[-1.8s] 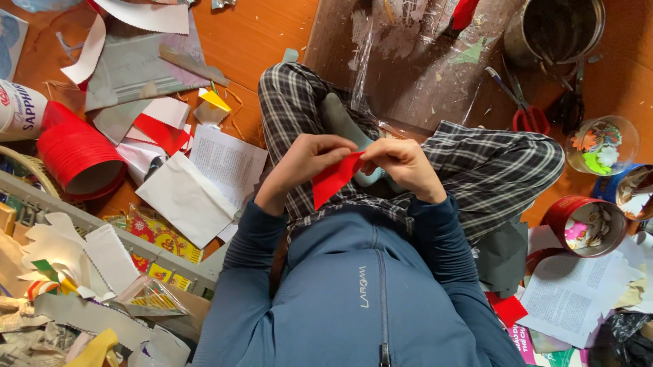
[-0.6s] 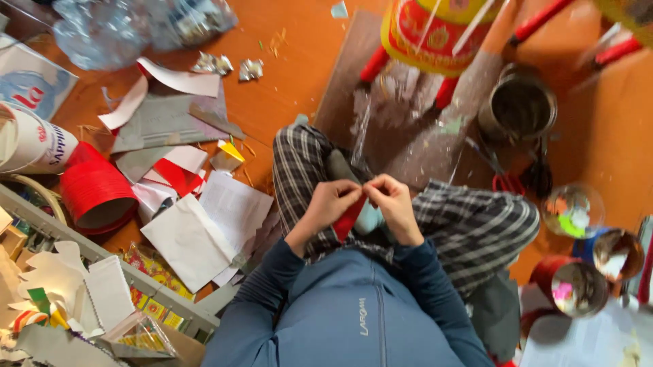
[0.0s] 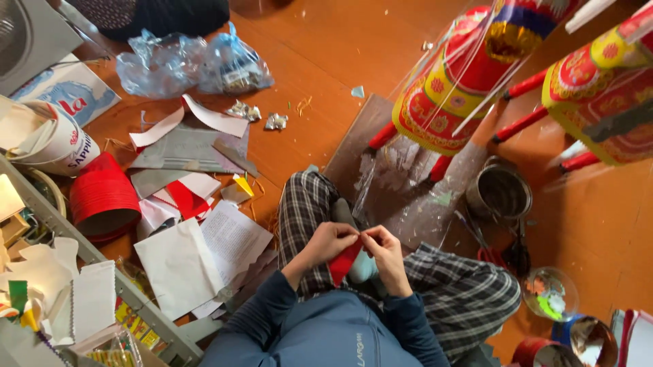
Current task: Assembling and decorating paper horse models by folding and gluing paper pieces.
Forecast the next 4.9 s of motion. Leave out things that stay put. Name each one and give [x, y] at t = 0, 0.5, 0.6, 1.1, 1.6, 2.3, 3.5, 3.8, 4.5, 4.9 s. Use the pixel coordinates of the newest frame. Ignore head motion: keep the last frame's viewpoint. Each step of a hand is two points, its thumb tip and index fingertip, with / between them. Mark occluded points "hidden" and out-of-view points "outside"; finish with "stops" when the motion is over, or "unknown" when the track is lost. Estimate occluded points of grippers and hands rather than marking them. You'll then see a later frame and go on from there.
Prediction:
red paper piece: [344, 261] [354, 259] [366, 250] [353, 258] [359, 239] [357, 256] [374, 263] [382, 255] [360, 268] [369, 263]
red paper piece: [344, 261] [354, 259] [366, 250] [353, 258] [359, 239] [357, 256] [374, 263] [382, 255] [360, 268] [369, 263]
left hand: [354, 240]/[359, 238] [353, 242]/[356, 242] [349, 241]/[350, 240] [360, 243]/[365, 243] [357, 239]/[360, 228] [345, 258]/[360, 251] [382, 255]/[374, 271] [379, 259]/[373, 274] [368, 257]/[369, 257] [359, 266]/[358, 265]
right hand: [362, 235]/[361, 235] [368, 235]/[368, 237] [382, 230]/[382, 232] [372, 241]/[372, 243] [382, 240]/[381, 238] [388, 256]/[384, 254] [387, 241]/[390, 246] [397, 241]/[398, 248] [372, 248]/[371, 252] [385, 242]/[384, 246]

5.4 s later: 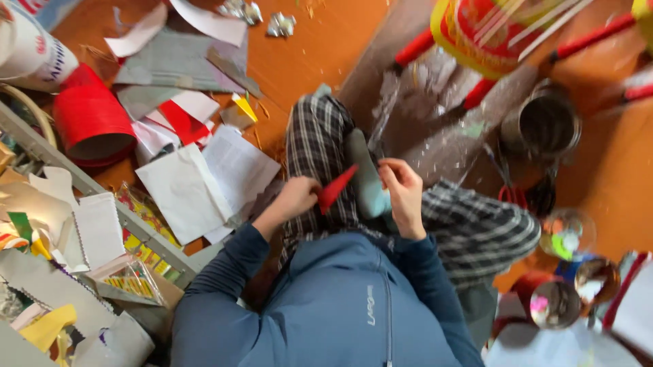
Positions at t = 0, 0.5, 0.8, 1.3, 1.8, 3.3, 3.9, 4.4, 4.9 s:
red paper piece: [336, 189] [355, 197] [366, 205] [365, 204] [366, 205] [364, 207] [363, 206] [360, 199] [355, 184]
red paper piece: [336, 189] [354, 198] [365, 205] [364, 205] [365, 205] [363, 208] [362, 206] [360, 199] [355, 184]
left hand: [315, 197]/[318, 193] [358, 187]/[353, 174] [366, 191]/[362, 179] [359, 194]/[357, 182] [361, 192]/[359, 184] [369, 190]/[364, 184] [366, 181]/[362, 186] [326, 151]/[326, 150] [331, 161]/[320, 141]
right hand: [381, 168]/[379, 162] [370, 178]/[369, 179] [364, 181]/[362, 183] [360, 183]/[358, 183] [360, 183]/[358, 185] [363, 181]/[362, 186] [360, 181]/[364, 182] [376, 172]/[375, 171] [353, 185]/[357, 165]

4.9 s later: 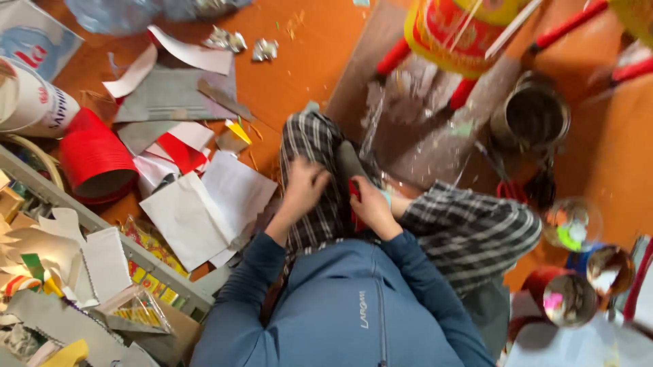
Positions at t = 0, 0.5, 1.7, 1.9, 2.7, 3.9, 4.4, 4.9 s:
red paper piece: [354, 196] [343, 182] [341, 170] [328, 163] [365, 171] [352, 174] [370, 159] [321, 134]
red paper piece: [354, 196] [343, 181] [366, 176] [352, 200] stops
left hand: [328, 176]/[315, 157] [340, 166]/[341, 159] [329, 175]/[336, 164] [314, 168]/[330, 160] [353, 175]/[352, 173] [351, 178]/[357, 162] [351, 175]/[351, 176] [310, 141]/[309, 144]
right hand: [352, 197]/[354, 176] [353, 189]/[353, 184] [362, 173]/[361, 180] [351, 190]/[361, 177] [384, 172]/[382, 167] [350, 190]/[352, 185] [358, 180]/[368, 164] [447, 193]/[451, 188]

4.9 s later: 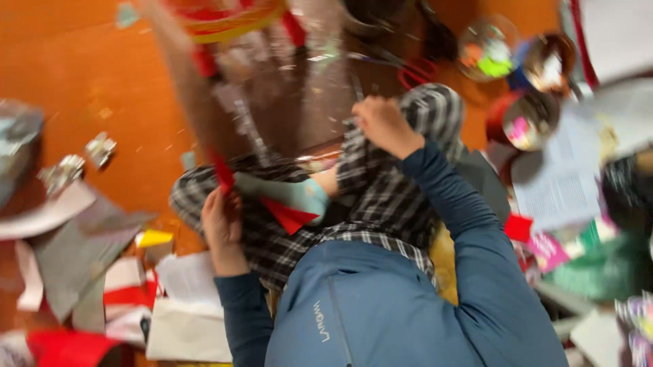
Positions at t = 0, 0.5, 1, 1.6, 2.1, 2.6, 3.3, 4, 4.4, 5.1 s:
red paper piece: [222, 171] [194, 155] [195, 150] [178, 139] [186, 132] [193, 136] [199, 132] [206, 169] [217, 165] [238, 158]
small cream stapler: hidden hidden hidden hidden hidden hidden hidden [375, 102] [375, 102] [497, 61]
dark gray paper stack: [485, 183] [485, 183] [485, 183] [485, 183] [485, 183] [436, 153] [509, 187] stops
left hand: [220, 186]/[222, 188] [199, 175]/[201, 172] [196, 169]/[200, 165] [183, 159]/[190, 154] [193, 153]/[196, 150] [198, 155]/[201, 154] [202, 154]/[205, 150] [201, 185]/[203, 187] [209, 181]/[212, 183] [233, 182]/[239, 178]
right hand: [359, 118]/[358, 112] [444, 158]/[444, 153] [418, 136]/[424, 126] [431, 116]/[431, 110] [477, 175]/[503, 165] [431, 167]/[433, 162] [420, 122]/[418, 115] [397, 94]/[405, 76] [390, 92]/[388, 81] [506, 55]/[493, 59]

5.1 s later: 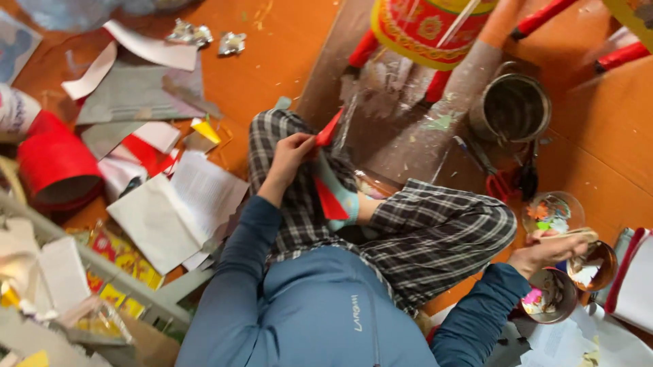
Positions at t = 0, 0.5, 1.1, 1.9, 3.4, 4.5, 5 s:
red paper piece: [329, 128] [379, 146] [394, 169] [388, 143] [399, 152] stops
red paper piece: [330, 202] [330, 202] [330, 202] [330, 202] [381, 176] [375, 182] [364, 184]
small cream stapler: [569, 236] [382, 175] [378, 172] [391, 173] [389, 207] [387, 212] hidden
left hand: [311, 141]/[316, 143] [362, 152]/[362, 149] [372, 165]/[375, 163] [370, 139]/[369, 136] [370, 179]/[372, 177] [374, 175]/[376, 166] [369, 177]/[377, 163]
right hand: [589, 239]/[571, 233] [382, 175]/[382, 163] [376, 170]/[375, 178] [394, 167]/[386, 169] [398, 174]/[400, 168] [388, 178]/[388, 177] [368, 189]/[371, 185]

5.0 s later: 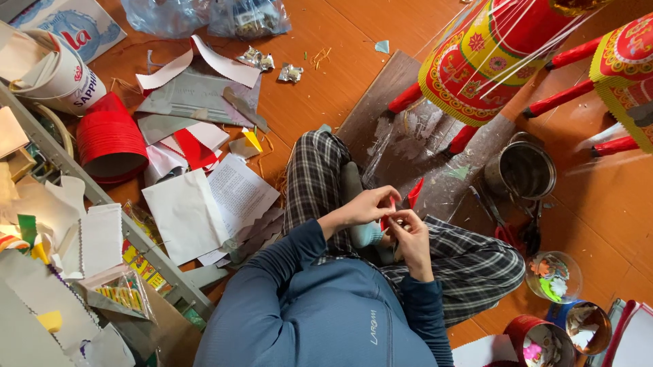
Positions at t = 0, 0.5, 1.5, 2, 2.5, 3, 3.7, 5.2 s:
red paper piece: [389, 212] [411, 202] [406, 218] [403, 216] [371, 208] [398, 195] [361, 200] [358, 224]
small cream stapler: hidden hidden [396, 221] [397, 217] [465, 221] stops
left hand: [390, 210]/[399, 198] [395, 211]/[396, 212] [392, 207]/[395, 205] [383, 206]/[390, 204] [369, 202]/[367, 202] [382, 207]/[384, 203] [369, 197]/[368, 198] [365, 227]/[368, 233]
right hand: [389, 219]/[392, 216] [404, 209]/[416, 201] [390, 221]/[395, 215] [392, 214]/[390, 220] [410, 212]/[413, 194] [393, 206]/[396, 205] [468, 180]/[485, 171] [395, 245]/[393, 243]

